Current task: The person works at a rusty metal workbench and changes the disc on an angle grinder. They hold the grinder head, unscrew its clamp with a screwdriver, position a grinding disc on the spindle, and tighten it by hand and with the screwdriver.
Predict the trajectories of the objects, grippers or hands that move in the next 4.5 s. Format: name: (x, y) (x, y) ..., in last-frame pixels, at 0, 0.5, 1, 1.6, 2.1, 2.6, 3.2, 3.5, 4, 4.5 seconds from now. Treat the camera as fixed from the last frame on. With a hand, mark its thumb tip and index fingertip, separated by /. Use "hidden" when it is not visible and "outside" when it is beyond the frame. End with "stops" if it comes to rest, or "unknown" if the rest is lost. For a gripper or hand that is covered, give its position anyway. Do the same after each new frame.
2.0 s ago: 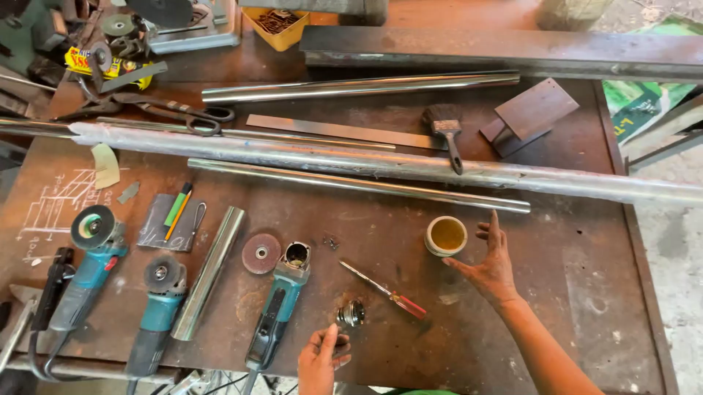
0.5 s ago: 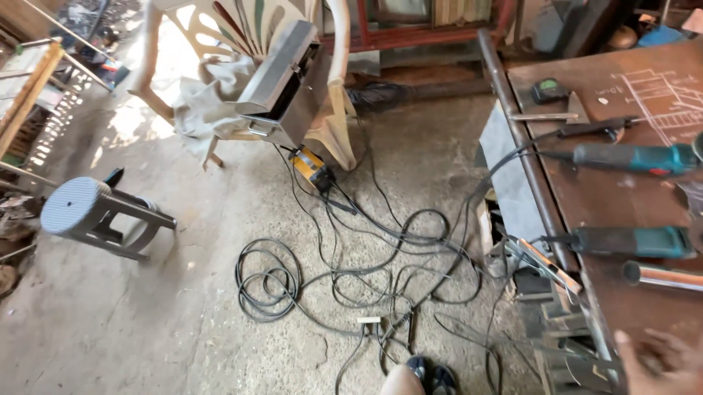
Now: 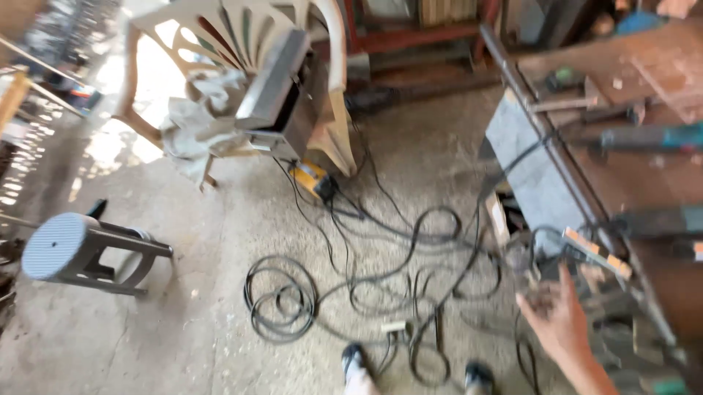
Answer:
right hand: (522, 301)/(563, 266) (480, 295)/(527, 266) (438, 147)/(463, 128) (397, 18)/outside outside outside outside outside outside outside

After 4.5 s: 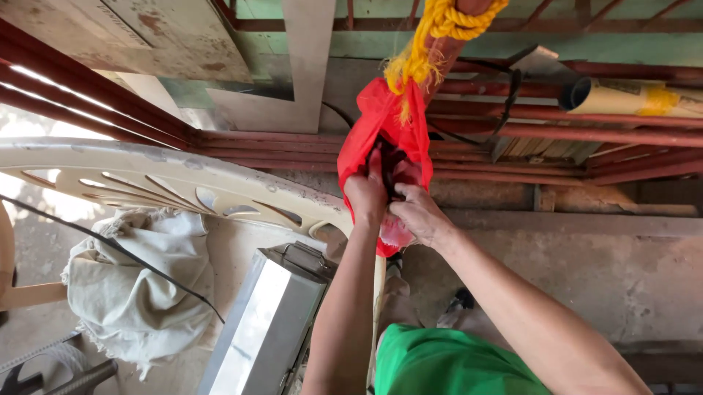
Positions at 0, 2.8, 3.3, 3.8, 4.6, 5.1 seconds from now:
left hand: (382, 140)/(377, 157) outside outside outside outside outside
right hand: (382, 216)/(382, 189) outside outside outside outside outside

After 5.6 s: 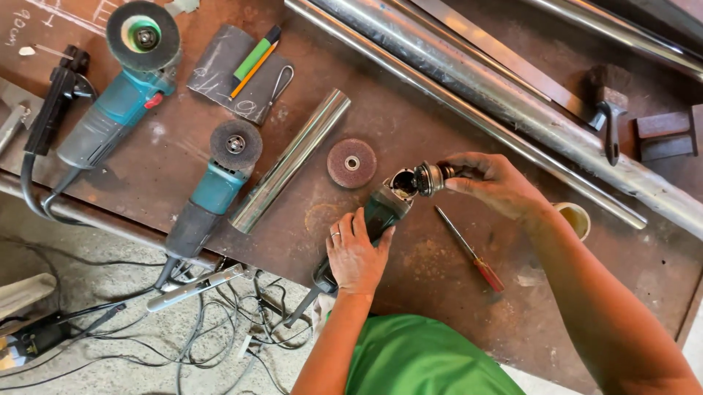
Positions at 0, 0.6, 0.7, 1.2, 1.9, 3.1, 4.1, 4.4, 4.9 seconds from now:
metal grinder spindle and gear assembly: (433, 177) (436, 179) (431, 179) (404, 189) (401, 189) (476, 202) (449, 195) (446, 197) (438, 194)
left hand: (396, 229)/(360, 210) (396, 230)/(361, 214) (396, 229)/(362, 213) (395, 227)/(360, 212) (395, 228)/(361, 213) (453, 228)/(425, 191) (436, 217)/(409, 186) (435, 223)/(401, 186) (446, 225)/(405, 190)
right hand: (449, 185)/(445, 165) (451, 189)/(446, 169) (449, 193)/(445, 171) (419, 201)/(411, 179) (415, 201)/(410, 182) (429, 200)/(448, 188) (444, 210)/(438, 188) (442, 213)/(438, 190) (437, 212)/(431, 185)

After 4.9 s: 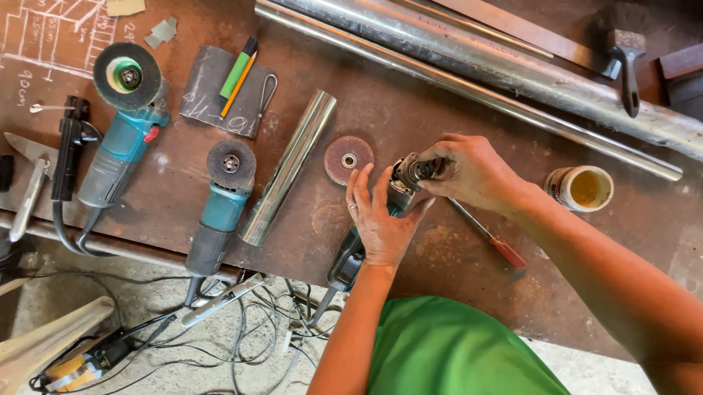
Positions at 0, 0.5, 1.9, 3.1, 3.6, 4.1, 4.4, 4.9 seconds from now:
metal grinder spindle and gear assembly: (415, 171) (435, 171) (425, 200) (404, 175) stops
left hand: (438, 199)/(391, 168) (456, 207)/(393, 163) (414, 211)/(400, 196) (403, 188)/(386, 172) (401, 188)/(385, 173) (411, 196)/(383, 174) (411, 192)/(381, 175) (408, 190)/(382, 177)
right hand: (427, 186)/(419, 159) (459, 170)/(454, 147) (427, 226)/(420, 224) (403, 187)/(407, 166) (402, 189)/(404, 167) (445, 191)/(454, 167) (461, 240)/(469, 222) (451, 249)/(457, 234)

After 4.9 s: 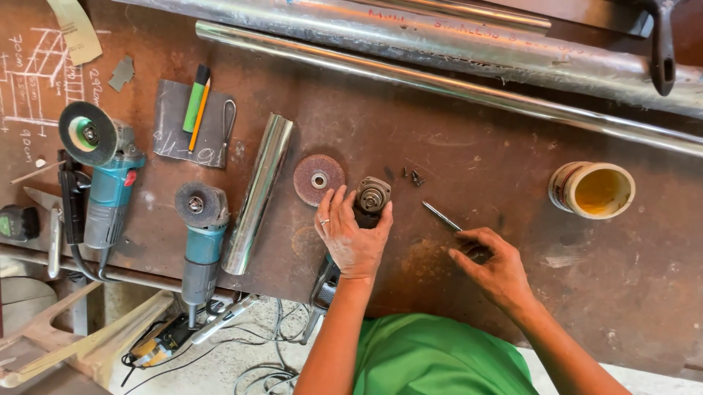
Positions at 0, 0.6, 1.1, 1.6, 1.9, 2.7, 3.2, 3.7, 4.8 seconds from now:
left hand: (388, 201)/(356, 192) (392, 199)/(357, 187) (390, 198)/(354, 186) (389, 198)/(355, 184) (396, 191)/(358, 189) (395, 204)/(359, 179) (377, 214)/(362, 176) (377, 216)/(364, 175) (393, 196)/(359, 184)
right hand: (451, 255)/(457, 237) (442, 255)/(446, 237) (439, 258)/(440, 242) (437, 258)/(436, 241) (436, 260)/(434, 244) (433, 256)/(435, 242) (383, 213)/(393, 184) (379, 214)/(388, 181) (426, 253)/(434, 231)

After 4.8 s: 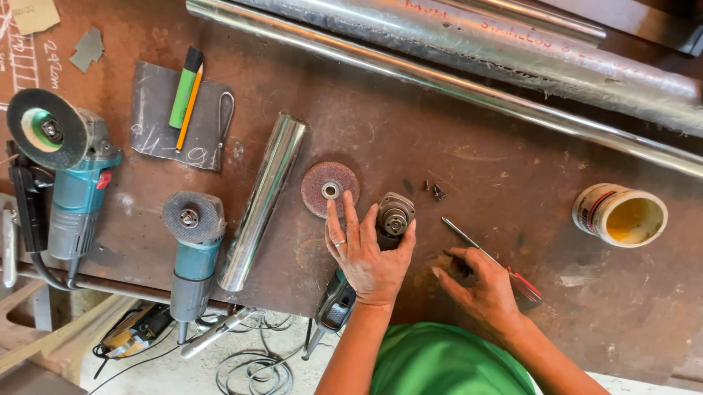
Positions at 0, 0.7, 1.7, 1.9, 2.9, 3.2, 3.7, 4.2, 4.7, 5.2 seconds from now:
left hand: (411, 220)/(374, 206) (410, 218)/(375, 207) (390, 238)/(379, 206) (385, 236)/(380, 205) (397, 231)/(366, 210) (406, 227)/(360, 201) (404, 223)/(369, 206) (402, 224)/(367, 206) (386, 226)/(368, 205) (405, 218)/(371, 205)
right hand: (438, 275)/(448, 252) (435, 279)/(444, 257) (402, 238)/(416, 197) (396, 235)/(412, 200) (404, 235)/(405, 199) (409, 232)/(391, 203) (423, 216)/(384, 208) (409, 237)/(399, 197) (398, 229)/(392, 200) (450, 243)/(461, 213)

